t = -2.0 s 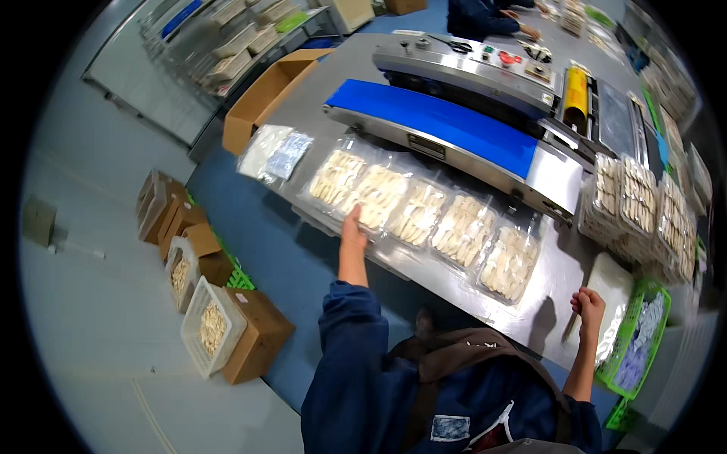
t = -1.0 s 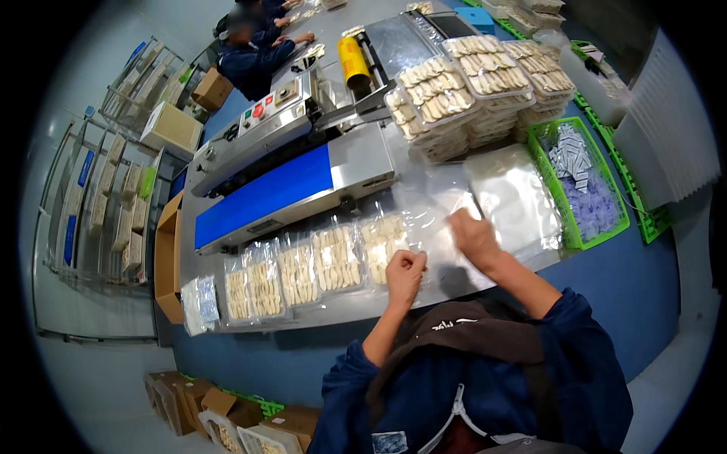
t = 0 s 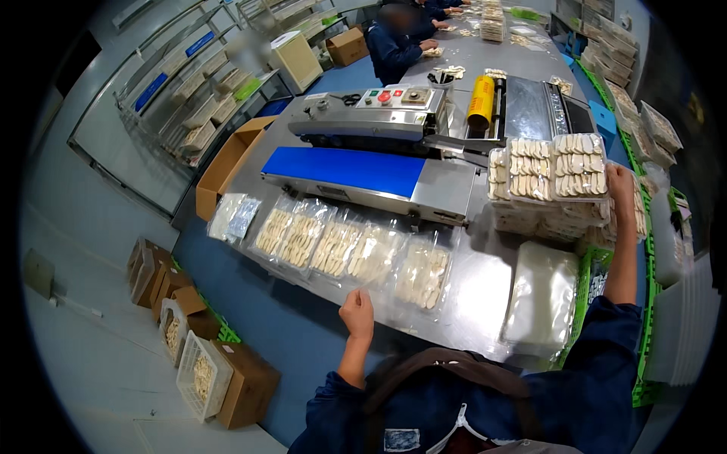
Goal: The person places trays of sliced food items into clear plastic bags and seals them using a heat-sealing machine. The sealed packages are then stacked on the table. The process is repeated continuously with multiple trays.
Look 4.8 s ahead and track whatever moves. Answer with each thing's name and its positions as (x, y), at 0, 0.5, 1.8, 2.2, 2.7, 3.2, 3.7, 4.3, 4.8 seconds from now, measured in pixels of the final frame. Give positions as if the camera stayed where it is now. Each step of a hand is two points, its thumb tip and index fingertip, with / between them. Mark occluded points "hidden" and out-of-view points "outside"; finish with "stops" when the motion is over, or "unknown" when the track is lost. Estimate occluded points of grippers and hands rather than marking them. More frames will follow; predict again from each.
clear tray of pale slices: (579, 167) (505, 288) (425, 326) (422, 321) (408, 321) (415, 333) (383, 290) (398, 316) (418, 330)
clear plastic bag: (381, 259) (377, 251) (371, 249) (392, 255) (380, 274) (389, 316) (373, 274) (375, 291) (389, 318)
left hand: (362, 292)/(361, 292) (371, 266)/(368, 274) (362, 310)/(358, 304) (360, 305)/(360, 288) (356, 331)/(363, 327) (354, 336)/(362, 332) (356, 300)/(367, 285) (353, 325)/(361, 317) (363, 351)/(370, 353)
right hand: (609, 165)/(609, 178) (503, 237)/(498, 240) (436, 301)/(431, 305) (433, 313)/(430, 319) (430, 319)/(427, 324) (425, 333)/(423, 338) (394, 309)/(396, 314) (412, 316)/(412, 319) (426, 356)/(427, 362)

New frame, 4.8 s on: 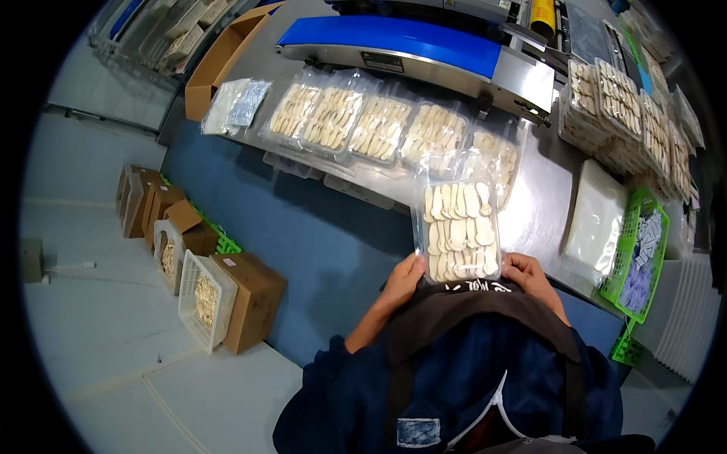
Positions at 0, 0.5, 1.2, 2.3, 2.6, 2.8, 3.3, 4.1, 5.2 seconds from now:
clear tray of pale slices: (460, 232) (442, 154) (446, 156) (495, 240) (512, 213) (538, 212) (543, 234) (526, 203) (507, 157)
clear plastic bag: (458, 216) (443, 148) (448, 151) (496, 244) (513, 213) (540, 213) (545, 237) (528, 202) (507, 154)
small sachet: hidden hidden hidden hidden (642, 261) (617, 228) (643, 206) (554, 166) hidden
left hand: (423, 256)/(428, 259) (413, 184)/(408, 176) (442, 195)/(444, 195) (463, 194)/(478, 199) (473, 183)/(488, 185) (496, 174)/(515, 182) (507, 178)/(529, 187) (481, 176)/(505, 184) (454, 161)/(449, 153)
right hand: (502, 266)/(502, 272) (479, 184)/(480, 188) (488, 183)/(486, 189) (639, 243)/(635, 246) (638, 256)/(638, 257) (628, 236)/(628, 232) (642, 209)/(640, 204) (558, 179)/(552, 181) (595, 236)/(593, 242)

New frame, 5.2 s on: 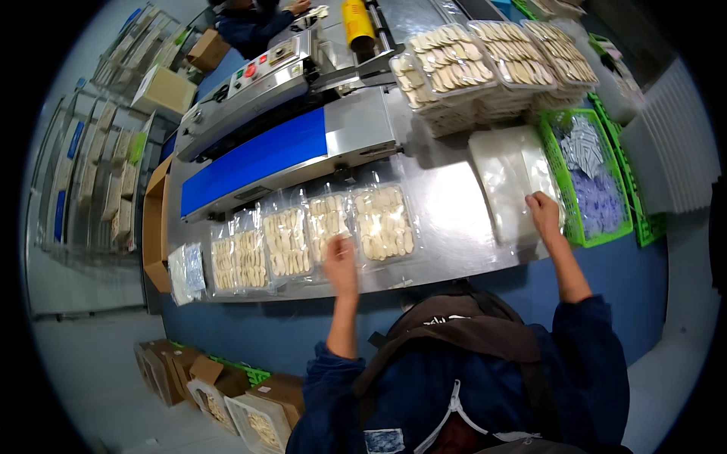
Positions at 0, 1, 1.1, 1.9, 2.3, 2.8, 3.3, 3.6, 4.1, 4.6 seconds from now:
clear tray of pale slices: (560, 52) (560, 52) (558, 54) (440, 276) (406, 283) (408, 284) (366, 232) (377, 225) (398, 296) (411, 258)
clear plastic bag: (513, 184) (368, 232) (356, 221) (351, 224) (355, 232) (377, 242) (358, 234) (372, 230) (410, 301) (416, 257)
left hand: (350, 243)/(344, 237) (337, 270)/(337, 270) (335, 270)/(334, 270) (356, 234)/(350, 243) (345, 268)/(338, 262) (359, 321)/(357, 301) (378, 268)/(383, 265) (404, 264)/(403, 257) (334, 264)/(365, 256) (366, 267)/(386, 253)
right hand: (527, 197)/(530, 203) (551, 54)/(552, 48) (581, 41)/(585, 41) (443, 226)/(439, 229) (433, 260)/(433, 265) (450, 291)/(454, 294) (412, 235)/(410, 247) (406, 239)/(401, 249) (461, 296)/(450, 293) (588, 184)/(592, 182)

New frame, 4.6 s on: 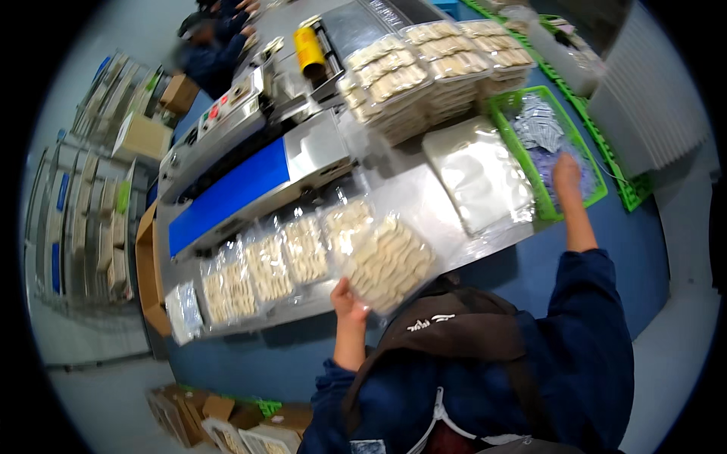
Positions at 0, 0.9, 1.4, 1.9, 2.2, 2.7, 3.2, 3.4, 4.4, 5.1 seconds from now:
clear tray of pale slices: (387, 264) (406, 262) (401, 245) (414, 219) (411, 208) (406, 205) stops
clear tray of pale slices: (444, 50) (444, 50) (444, 50) (444, 50) (444, 50) (444, 50) (444, 50) (444, 50) (387, 284) (385, 291)
clear plastic bag: (390, 262) (410, 259) (403, 242) (412, 215) (409, 205) (404, 200) stops
clear plastic bag: (479, 176) (479, 176) (479, 176) (479, 176) (479, 176) (478, 172) (366, 193) (380, 213) (349, 230) (349, 221)
small sachet: hidden (561, 133) (417, 202) hidden hidden hidden hidden hidden hidden hidden
left hand: (344, 279)/(361, 263) (367, 271)/(383, 259) (372, 261)/(387, 246) (426, 251)/(443, 253) (427, 257)/(417, 238) (423, 242)/(414, 227) (366, 246)/(363, 248) (357, 257)/(353, 248) (325, 259)/(328, 264) (337, 305)/(327, 287)
right hand: (554, 160)/(558, 157) (552, 129)/(557, 137) (416, 206)/(414, 207) (406, 163)/(401, 158) (494, 196)/(499, 189) (500, 200)/(505, 201) (400, 221)/(398, 219) (423, 202)/(424, 198) (381, 238)/(385, 244) (415, 259)/(418, 261)

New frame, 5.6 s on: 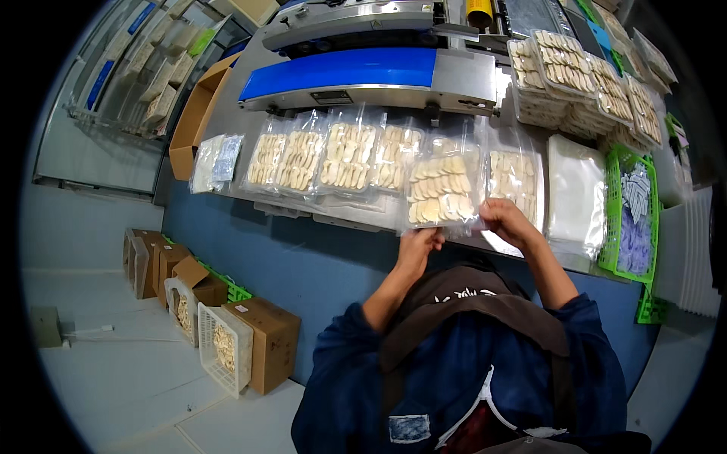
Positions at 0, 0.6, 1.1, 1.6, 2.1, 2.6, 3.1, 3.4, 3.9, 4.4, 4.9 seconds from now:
clear tray of pale slices: (440, 191) (476, 195) (541, 214) (550, 215) (508, 215) (522, 209) (472, 211) (413, 178) (447, 187) (486, 198) (469, 201)
clear plastic bag: (442, 182) (479, 193) (550, 214) (553, 214) (516, 218) (529, 209) (475, 208) (417, 173) (452, 182) (492, 193) (472, 195)
clear plastic bag: hidden hidden hidden hidden hidden hidden (576, 187) (576, 187) (380, 188) (586, 189) (586, 189)
small sachet: hidden hidden hidden hidden (631, 223) (612, 205) (527, 172) hidden hidden hidden hidden
small sachet: hidden hidden hidden hidden hidden hidden hidden hidden hidden (614, 176) (491, 132)
left hand: (435, 227)/(439, 226) (434, 219)/(430, 209) (460, 211)/(467, 210) (523, 213)/(515, 224) (487, 196)/(497, 195) (488, 190)/(502, 188) (431, 207)/(446, 201) (385, 190)/(399, 182) (414, 191)/(430, 178) (444, 194)/(460, 187) (428, 204)/(441, 194)
right hand: (483, 212)/(484, 214) (519, 227)/(512, 221) (627, 205)/(622, 207) (586, 207)/(593, 209) (627, 223)/(627, 227) (620, 205)/(619, 205) (543, 177)/(533, 169) (580, 216)/(578, 211) (629, 218)/(632, 216) (622, 183)/(621, 185) (512, 142)/(501, 137)

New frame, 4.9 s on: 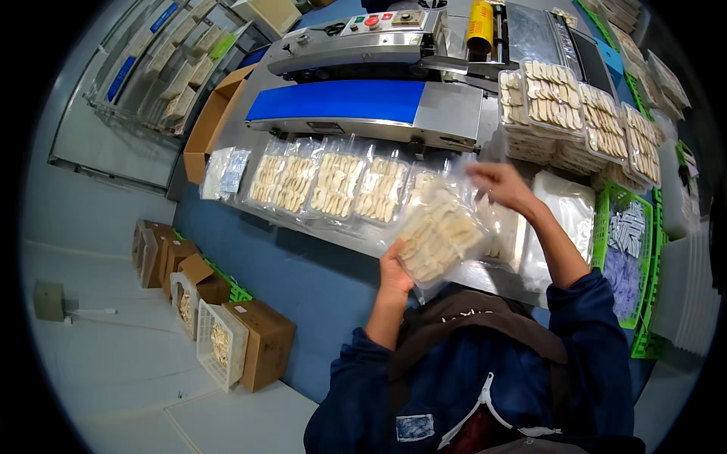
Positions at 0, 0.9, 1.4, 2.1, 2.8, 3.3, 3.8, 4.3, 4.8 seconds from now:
clear tray of pale slices: (438, 236) (384, 206) stops
clear tray of pale slices: (642, 148) (642, 148) (642, 148) (631, 126) (450, 257) (437, 247) (407, 306) (457, 261) (427, 221)
clear plastic bag: (441, 232) (384, 201) stops
clear plastic bag: (561, 227) (545, 224) (436, 203) (399, 194) (382, 211) (379, 202) (386, 208) (377, 211) (406, 207)
left hand: (399, 237)/(416, 227) (486, 242)/(489, 220) (402, 235)/(402, 229) (361, 225)/(362, 231) (365, 232)/(363, 226) (373, 231)/(373, 225) (371, 228)/(365, 229) (360, 234)/(354, 227) (397, 240)/(391, 230)
right hand: (482, 181)/(474, 175) (500, 244)/(502, 245) (607, 150)/(609, 147) (666, 133)/(659, 136) (470, 236)/(470, 244) (471, 233)/(475, 241) (429, 260)/(429, 268) (469, 242)/(470, 248) (457, 215)/(454, 223)

